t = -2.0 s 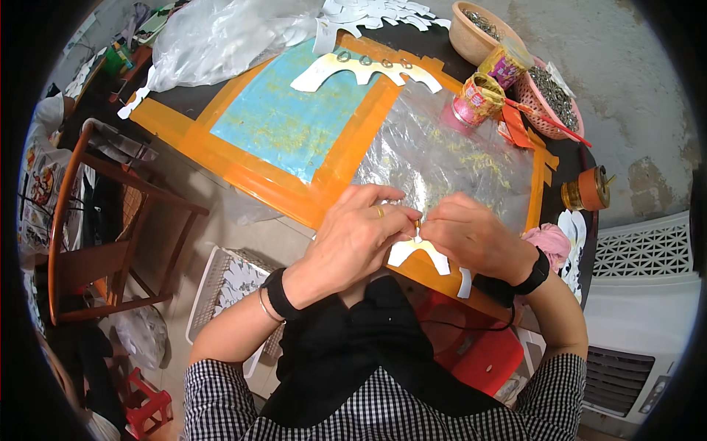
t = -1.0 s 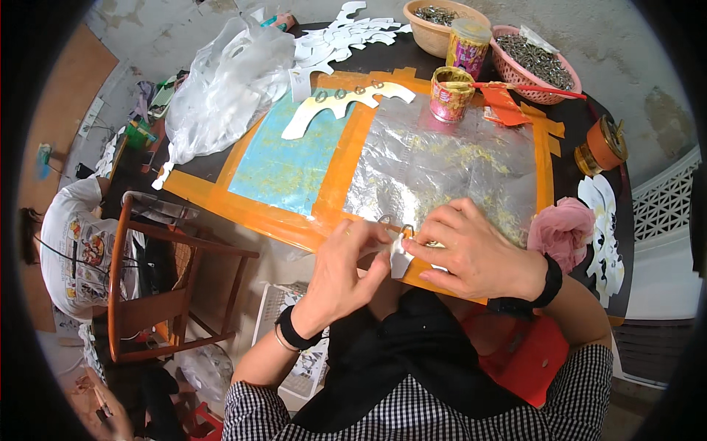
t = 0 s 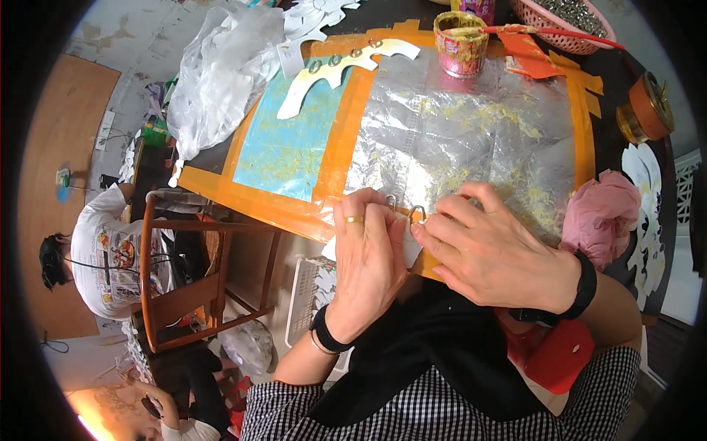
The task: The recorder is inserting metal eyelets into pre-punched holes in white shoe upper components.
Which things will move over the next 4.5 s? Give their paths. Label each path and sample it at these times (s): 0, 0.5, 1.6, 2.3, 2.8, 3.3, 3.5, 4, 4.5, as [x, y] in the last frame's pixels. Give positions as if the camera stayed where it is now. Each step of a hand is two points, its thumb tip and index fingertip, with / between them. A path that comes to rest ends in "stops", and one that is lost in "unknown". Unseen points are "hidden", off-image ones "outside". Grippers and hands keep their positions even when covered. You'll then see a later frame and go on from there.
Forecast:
left hand: [395, 224]/[389, 219] [399, 219]/[384, 216] [410, 257]/[419, 239] [407, 255]/[412, 254] [406, 255]/[412, 252] [405, 252]/[409, 248] [401, 251]/[410, 244] [368, 222]/[352, 187] [383, 222]/[394, 198]
right hand: [439, 270]/[442, 251] [442, 273]/[444, 254] [449, 260]/[439, 237] [445, 254]/[447, 238] [446, 262]/[447, 248] [450, 265]/[442, 244] [447, 265]/[439, 243] [445, 272]/[437, 241] [455, 226]/[437, 195]

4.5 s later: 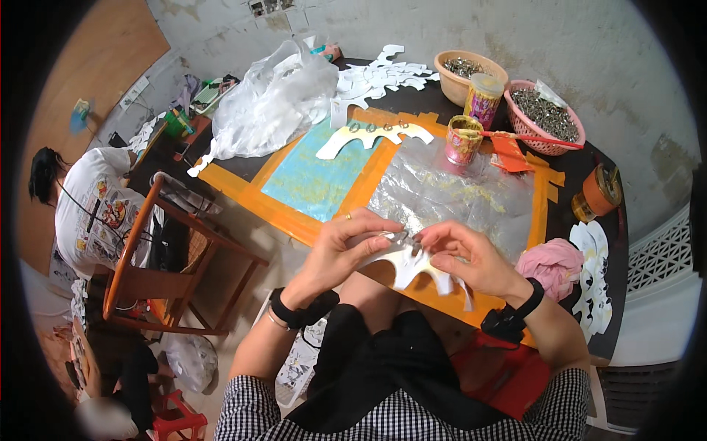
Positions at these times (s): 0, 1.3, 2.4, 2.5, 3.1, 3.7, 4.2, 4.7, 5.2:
white shoe upper piece with metal eyelet rings: [410, 260] [417, 211] [422, 244] [420, 244] [420, 249] [422, 264] [413, 275] [417, 272] [419, 268]
left hand: [386, 245]/[397, 231] [422, 229]/[421, 224] [433, 277]/[436, 258] [433, 275]/[435, 255] [421, 242]/[426, 252] [434, 259]/[432, 249] [427, 276]/[431, 258] [421, 251]/[424, 238] [418, 244]/[427, 239]
right hand: [435, 259]/[426, 237] [446, 221]/[436, 229] [434, 241]/[434, 245] [434, 239]/[435, 243] [436, 238]/[435, 252] [437, 242]/[437, 250] [431, 254]/[435, 258] [438, 237]/[443, 249] [449, 223]/[442, 249]

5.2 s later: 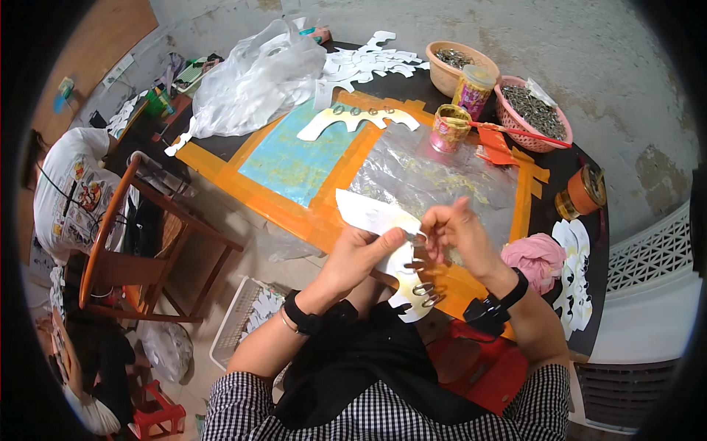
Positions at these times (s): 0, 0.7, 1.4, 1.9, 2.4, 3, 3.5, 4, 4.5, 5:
white shoe upper piece with metal eyelet rings: [400, 257] [400, 231] [398, 227] [393, 223] [386, 225] [391, 242] [402, 243] [388, 237] [388, 244] [387, 248]
left hand: [400, 232]/[409, 227] [393, 241]/[389, 216] [407, 243]/[378, 203] [404, 237]/[355, 194] [397, 239]/[350, 204] [374, 260]/[359, 207] [389, 258]/[400, 222] [330, 233]/[341, 221] [392, 250]/[404, 207] [400, 252]/[410, 223]
right hand: [434, 211]/[424, 238] [416, 233]/[413, 233] [416, 234]/[412, 229] [418, 227]/[419, 226] [411, 239]/[415, 230] [417, 252]/[421, 248] [431, 248]/[435, 242] [428, 244]/[428, 238] [415, 246]/[418, 241] [416, 254]/[421, 248]

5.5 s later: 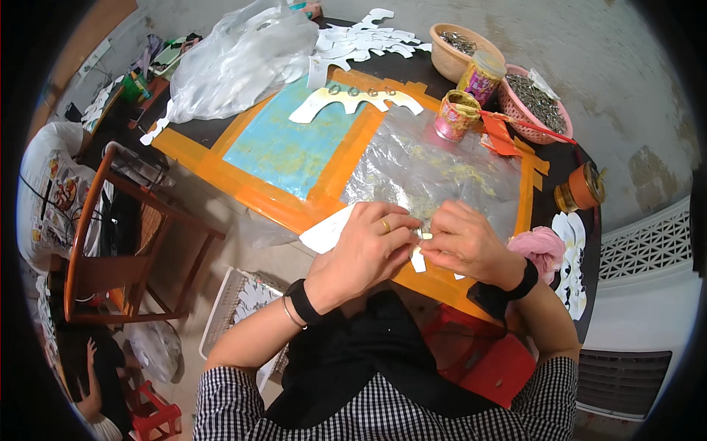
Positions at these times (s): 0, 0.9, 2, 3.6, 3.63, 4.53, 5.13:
left hand: [405, 251]/[415, 239] [405, 284]/[411, 248] [410, 284]/[414, 255] [406, 283]/[415, 245] [406, 284]/[416, 245] [407, 283]/[417, 249] [415, 289]/[424, 246]
right hand: [428, 254]/[434, 248] [443, 254]/[441, 244] [439, 249]/[440, 244] [435, 245]/[435, 237] [434, 245]/[434, 237] [443, 254]/[439, 243] [457, 241]/[440, 233]

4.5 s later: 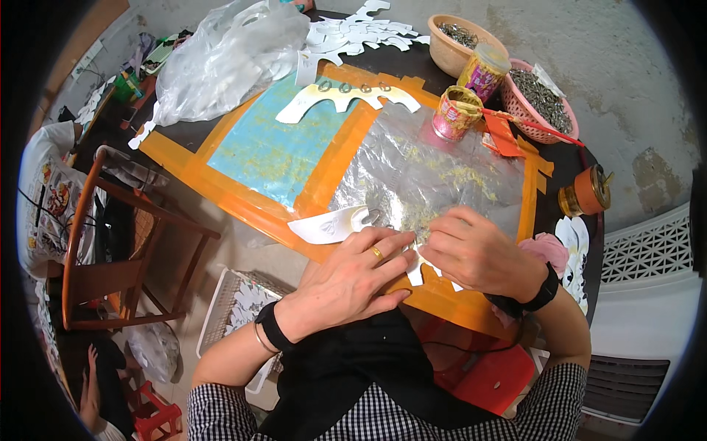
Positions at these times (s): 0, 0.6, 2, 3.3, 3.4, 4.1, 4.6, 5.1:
left hand: [401, 294]/[412, 259] [410, 300]/[419, 256] [397, 246]/[389, 242] [401, 245]/[395, 240] [401, 246]/[395, 240] [397, 252]/[388, 242] [400, 245]/[388, 243] [387, 244]/[384, 240]
right hand: [440, 264]/[435, 253] [454, 251]/[437, 244] [417, 246]/[406, 234] [424, 242]/[419, 237] [425, 243]/[419, 239] [429, 259]/[413, 249] [434, 261]/[412, 251] [428, 259]/[411, 246]

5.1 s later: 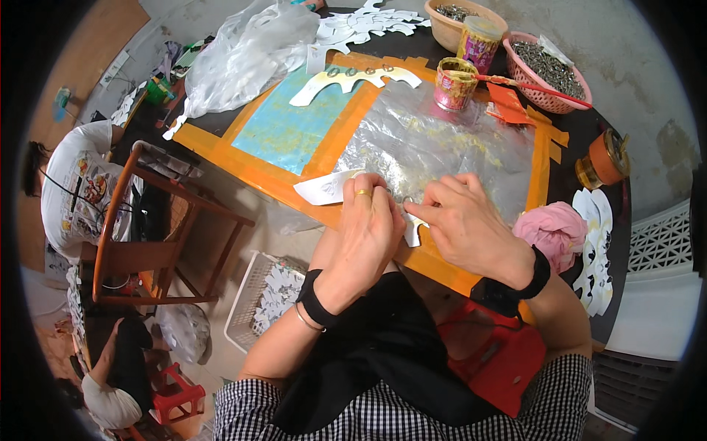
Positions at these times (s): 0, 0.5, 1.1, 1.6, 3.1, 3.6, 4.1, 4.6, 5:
left hand: [392, 211]/[387, 204] [392, 215]/[386, 205] [392, 219]/[393, 206] [387, 224]/[404, 198] [398, 224]/[404, 209] [388, 230]/[400, 212] [401, 261]/[401, 223] [401, 271]/[404, 229] [406, 277]/[407, 234]
right hand: [431, 224]/[414, 211] [430, 230]/[415, 213] [434, 227]/[426, 216] [427, 225]/[430, 222] [422, 212]/[423, 205] [424, 223]/[425, 220] [429, 241]/[431, 234] [435, 248]/[426, 227] [436, 244]/[429, 226]

